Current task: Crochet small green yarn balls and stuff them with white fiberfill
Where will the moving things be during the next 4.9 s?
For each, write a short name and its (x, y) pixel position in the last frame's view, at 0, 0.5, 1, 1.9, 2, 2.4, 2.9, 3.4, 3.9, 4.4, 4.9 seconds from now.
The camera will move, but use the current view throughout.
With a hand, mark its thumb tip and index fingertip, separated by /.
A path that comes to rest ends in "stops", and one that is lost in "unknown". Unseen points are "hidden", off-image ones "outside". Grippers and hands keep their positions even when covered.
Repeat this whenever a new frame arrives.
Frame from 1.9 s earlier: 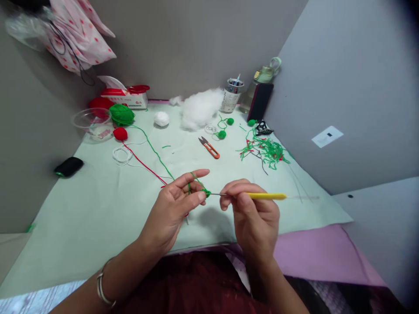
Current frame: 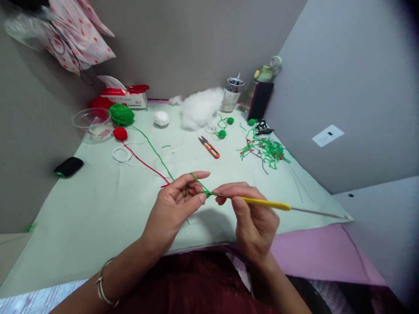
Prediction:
yellow-handled crochet hook: (267, 203) (265, 204) (258, 205) (263, 195) (268, 207) (269, 217) (263, 195) (266, 197) (253, 191) (267, 208) (262, 196)
right hand: (233, 196)/(221, 194) (231, 194)/(220, 190) (226, 194)/(218, 188) (236, 192)/(223, 193) (232, 200)/(220, 196) (229, 204)/(218, 202) (236, 192)/(224, 193) (232, 190)/(223, 186) (229, 188)/(219, 187) (232, 198)/(219, 194) (235, 192)/(222, 192)

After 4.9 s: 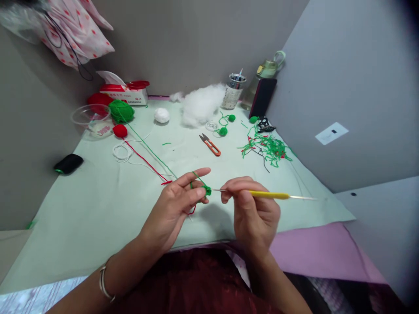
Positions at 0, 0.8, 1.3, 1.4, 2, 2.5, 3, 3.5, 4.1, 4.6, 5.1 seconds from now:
yellow-handled crochet hook: (266, 194) (256, 192) (267, 201) (265, 218) (254, 198) (252, 195) (267, 195) (243, 224) (248, 215) (257, 187) (225, 236)
right hand: (237, 190)/(224, 190) (228, 187)/(219, 185) (235, 194)/(223, 191) (229, 203)/(216, 199) (223, 192)/(213, 188) (226, 188)/(217, 187) (237, 192)/(223, 189) (220, 199)/(208, 193) (221, 198)/(210, 191) (238, 186)/(225, 188) (212, 202)/(201, 197)

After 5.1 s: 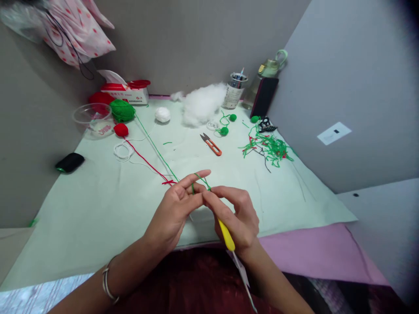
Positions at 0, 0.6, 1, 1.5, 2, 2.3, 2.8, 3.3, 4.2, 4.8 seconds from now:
yellow-handled crochet hook: (227, 235) (240, 224) (261, 190) (262, 228) (259, 238) (271, 215) (267, 220) (263, 195) (263, 226) (240, 238)
left hand: (212, 190)/(210, 171) (215, 186)/(217, 173) (217, 192)/(214, 173) (211, 192)/(210, 173) (214, 191)/(208, 168) (211, 188)/(208, 169) (209, 185)/(212, 173) (216, 191)/(214, 173) (204, 192)/(208, 172) (207, 192)/(201, 169)
right hand: (213, 201)/(202, 196) (219, 197)/(209, 190) (233, 185)/(224, 184) (224, 206)/(212, 200) (221, 209)/(210, 201) (235, 201)/(220, 196) (233, 203)/(218, 197) (238, 190)/(225, 189) (226, 206)/(212, 205) (215, 206)/(204, 196)

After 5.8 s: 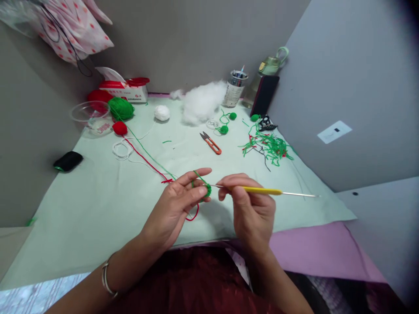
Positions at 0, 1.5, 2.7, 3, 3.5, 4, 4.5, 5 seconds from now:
yellow-handled crochet hook: (261, 190) (254, 199) (266, 218) (264, 229) (261, 210) (261, 209) (247, 241) (246, 231)
small green crochet piece: (207, 190) (211, 192) (207, 193) (207, 190) (205, 188) (204, 186) (202, 184) (205, 182)
left hand: (211, 186)/(211, 170) (216, 190)/(213, 169) (208, 190)/(208, 171) (209, 191)/(205, 171) (207, 186)/(203, 166) (205, 187)/(200, 166) (203, 183)/(199, 168) (206, 181)/(201, 161)
right hand: (236, 185)/(223, 184) (223, 190)/(212, 188) (226, 204)/(214, 201) (225, 205)/(211, 201) (225, 196)/(215, 194) (226, 197)/(218, 194) (218, 207)/(206, 199) (215, 201)/(208, 193)

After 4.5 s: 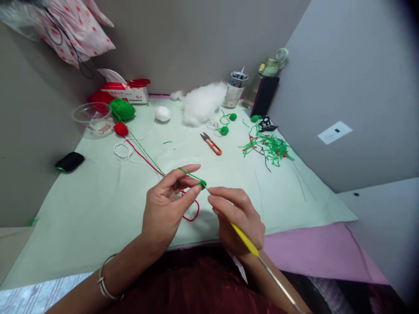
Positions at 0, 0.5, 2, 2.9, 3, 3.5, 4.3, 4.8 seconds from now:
yellow-handled crochet hook: (246, 241) (246, 231) (268, 195) (254, 200) (235, 222) (256, 190) (240, 229) (233, 227)
small green crochet piece: (202, 184) (205, 182) (208, 193) (209, 190) (207, 189) (211, 190) (206, 196) (209, 193)
left hand: (203, 184)/(199, 168) (206, 181)/(201, 162) (210, 191)/(211, 172) (215, 191)/(212, 171) (215, 190)/(213, 171) (216, 192)/(213, 172) (213, 189)/(214, 172) (217, 188)/(218, 174)
right hand: (217, 207)/(206, 199) (215, 202)/(207, 193) (237, 191)/(225, 191) (221, 193)/(211, 189) (214, 198)/(205, 190) (230, 186)/(220, 184) (217, 201)/(207, 193) (216, 198)/(207, 190)

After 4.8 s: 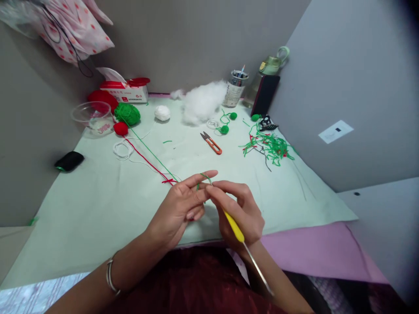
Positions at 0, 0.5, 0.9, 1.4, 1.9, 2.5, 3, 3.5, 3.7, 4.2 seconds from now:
yellow-handled crochet hook: (234, 227) (258, 190) (270, 195) (270, 202) (266, 202) (261, 182) (280, 206) (251, 231) (238, 228) (265, 190)
left hand: (218, 187)/(219, 173) (217, 192)/(213, 171) (213, 192)/(212, 174) (211, 185)/(213, 171) (213, 185)/(217, 173) (214, 188)/(217, 174) (213, 189)/(212, 173) (213, 191)/(209, 172) (213, 186)/(211, 170) (214, 186)/(212, 170)
right hand: (216, 198)/(208, 189) (232, 186)/(223, 185) (240, 192)/(228, 188) (235, 191)/(223, 188) (231, 192)/(222, 187) (242, 181)/(231, 185) (240, 197)/(229, 195) (218, 203)/(206, 198) (217, 199)/(207, 192) (238, 186)/(227, 188)

